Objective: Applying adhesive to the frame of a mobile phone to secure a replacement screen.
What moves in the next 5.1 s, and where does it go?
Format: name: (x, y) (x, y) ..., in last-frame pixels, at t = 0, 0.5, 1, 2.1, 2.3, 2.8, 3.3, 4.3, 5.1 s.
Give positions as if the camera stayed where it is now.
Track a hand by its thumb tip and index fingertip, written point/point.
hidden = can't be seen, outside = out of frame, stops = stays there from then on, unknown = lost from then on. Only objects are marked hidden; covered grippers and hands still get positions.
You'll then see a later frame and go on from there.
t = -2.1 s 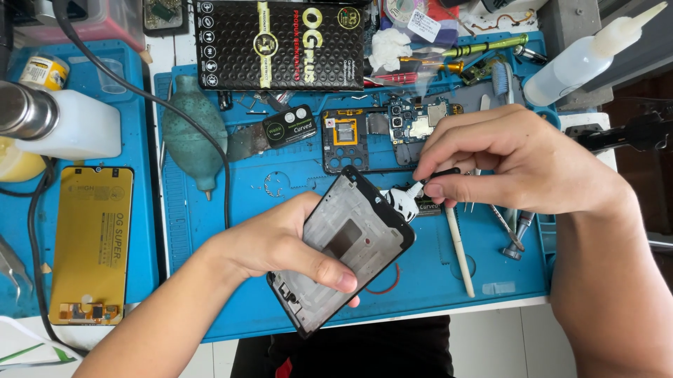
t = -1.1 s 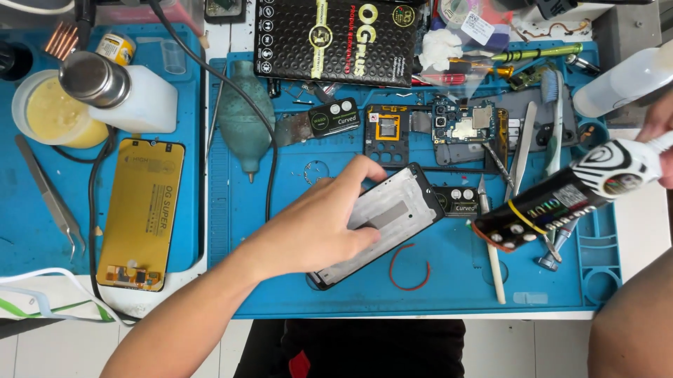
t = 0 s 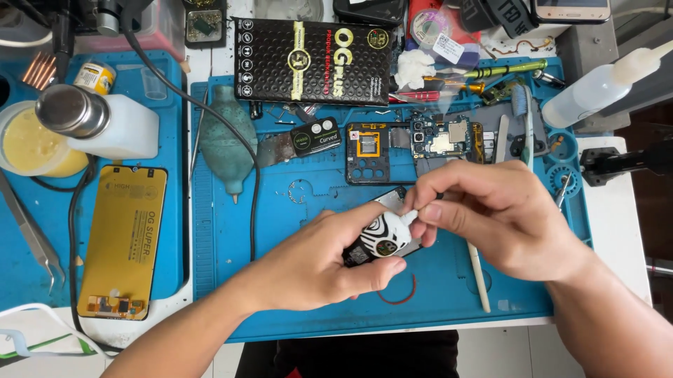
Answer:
black and white glue tube: (379, 238) (372, 238) (359, 237) (356, 215) (357, 213) (358, 217) (335, 229) (355, 233) (358, 236)
straight metal tweezers: (502, 142) (502, 142) (502, 142) (502, 142) (502, 142) (490, 186) (483, 194) (432, 213) (416, 211)
slim silver screwdriver: (500, 205) (500, 205) (500, 205) (500, 205) (500, 205) (500, 205) (493, 219) (433, 184) (433, 184)
pale green toothbrush: (528, 139) (528, 139) (528, 139) (528, 139) (528, 139) (528, 139) (532, 189) (522, 142) (522, 142)
left hand: (403, 269)/(417, 243) (392, 268)/(399, 253) (379, 258)/(396, 248) (367, 220)/(365, 188) (359, 222)/(366, 188) (362, 226)/(364, 194) (350, 258)/(366, 227) (377, 236)/(393, 224) (383, 247)/(409, 227)
right hand: (424, 213)/(416, 213) (427, 202)/(416, 203) (423, 184)/(417, 181) (509, 137)/(493, 120) (513, 134)/(510, 127) (506, 188)/(491, 179) (498, 195)/(479, 185) (457, 244)/(430, 204) (447, 229)/(424, 205)

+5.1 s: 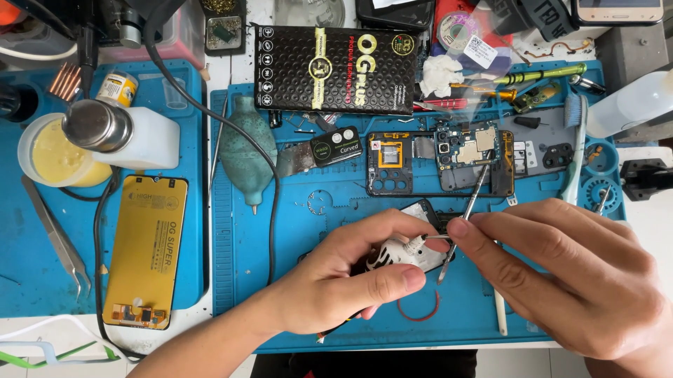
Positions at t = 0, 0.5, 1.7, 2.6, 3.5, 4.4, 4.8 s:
black and white glue tube: (387, 258) (388, 255) (381, 248) (380, 249) (386, 241) (376, 233) (384, 225)
straight metal tweezers: (454, 238) (443, 232) (444, 223) (440, 227) (442, 230) (434, 226) (440, 218)
left hand: (416, 274)/(441, 249) (418, 273)/(439, 249) (416, 262)/(437, 242) (423, 267)/(431, 220) (428, 255)/(418, 211) (422, 237)/(386, 200) (413, 237)/(386, 184)
right hand: (486, 256)/(461, 229) (470, 255)/(453, 224) (490, 232)/(439, 214) (497, 225)/(440, 214) (457, 236)/(452, 221) (464, 232)/(440, 215) (453, 227)/(460, 216)

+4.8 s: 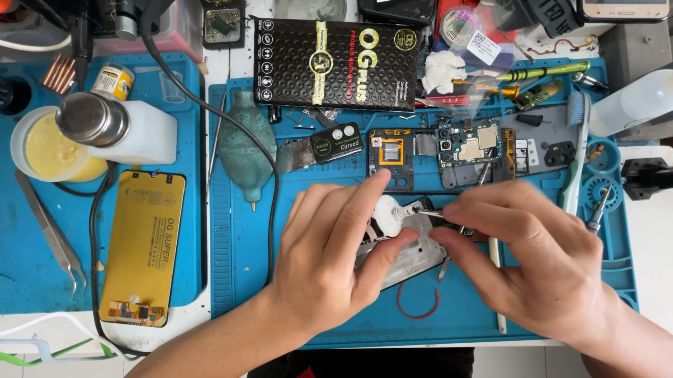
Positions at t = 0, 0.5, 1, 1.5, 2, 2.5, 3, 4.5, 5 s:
black and white glue tube: (381, 220) (377, 227) (386, 220) (392, 223) (398, 224) (395, 222) (394, 220) (384, 254) (382, 259)
straight metal tweezers: (437, 214) (446, 212) (450, 206) (455, 216) (459, 219) (448, 212) (445, 207) (457, 270) (468, 256)
left hand: (410, 233)/(383, 180) (422, 241)/(386, 190) (400, 226)/(389, 192) (412, 234)/(398, 194) (414, 232)/(403, 196) (398, 221)/(402, 196) (395, 215)/(400, 196) (365, 251)/(390, 221) (384, 243)/(389, 226)
right hand: (450, 223)/(458, 212) (480, 216)/(462, 192) (478, 207)/(453, 199) (458, 222)/(454, 207) (449, 238)/(456, 205) (469, 220)/(440, 202) (463, 215)/(442, 200) (432, 289)/(450, 258) (469, 264)/(449, 245)

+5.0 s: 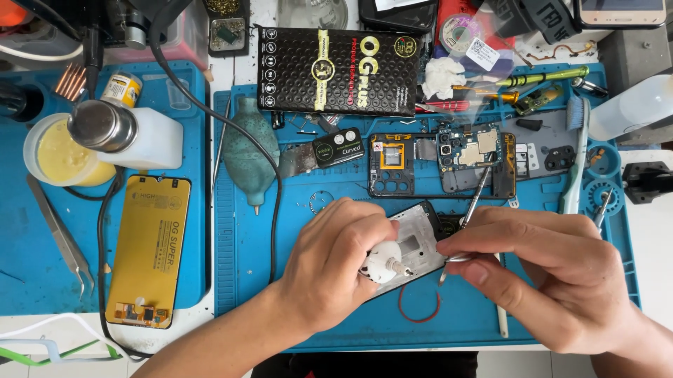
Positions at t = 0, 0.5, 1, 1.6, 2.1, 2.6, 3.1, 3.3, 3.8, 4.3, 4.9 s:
black and white glue tube: (381, 261) (386, 270) (393, 268) (395, 267) (394, 262) (394, 261) (397, 261) stops
straight metal tweezers: (465, 258) (472, 258) (452, 268) (446, 262) (444, 258) (444, 254) (445, 254) (446, 247) (452, 251) (451, 251) (447, 254)
left hand: (383, 245)/(387, 229) (428, 296)/(425, 258) (425, 311)/(413, 240) (423, 307)/(411, 249) (422, 301)/(412, 247) (421, 299)/(414, 246) (423, 299)/(416, 242) stops
right hand: (466, 265)/(446, 247) (482, 264)/(461, 244) (461, 272)/(448, 255) (476, 263)/(451, 246) (472, 267)/(455, 249) (483, 262)/(440, 240) (469, 262)/(457, 247) (478, 256)/(455, 240) (484, 251)/(458, 233) (477, 254)/(455, 241) (474, 261)/(455, 246)

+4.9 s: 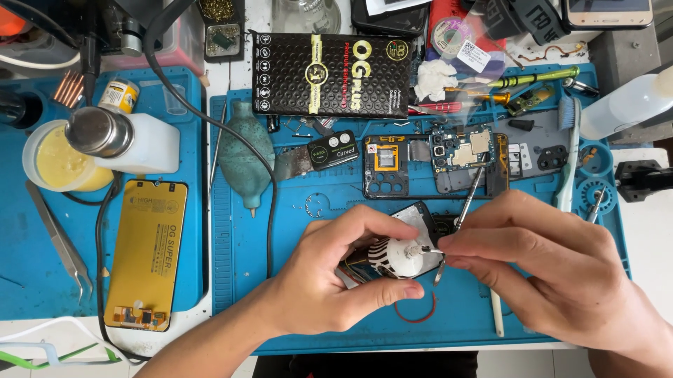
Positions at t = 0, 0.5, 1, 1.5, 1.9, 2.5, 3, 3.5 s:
black and white glue tube: (391, 255) (394, 256) (393, 255) (392, 252) (393, 251) (384, 252) (380, 247) (387, 247)
straight metal tweezers: (440, 251) (451, 251) (458, 248) (438, 244) (440, 248) (437, 264) (426, 274) (430, 289)
left hand: (417, 293)/(410, 238) (417, 289)/(412, 237) (415, 291)/(410, 235) (416, 287)/(409, 234) (419, 283)/(401, 236) (401, 249)/(401, 246) (401, 247)/(401, 240) (391, 241)/(392, 240)
right hand: (466, 258)/(447, 243) (461, 264)/(456, 243) (456, 276)/(446, 235) (487, 241)/(448, 236) (468, 255)/(447, 238) (472, 264)/(442, 252) (450, 281)/(434, 263) (447, 292)/(422, 267)

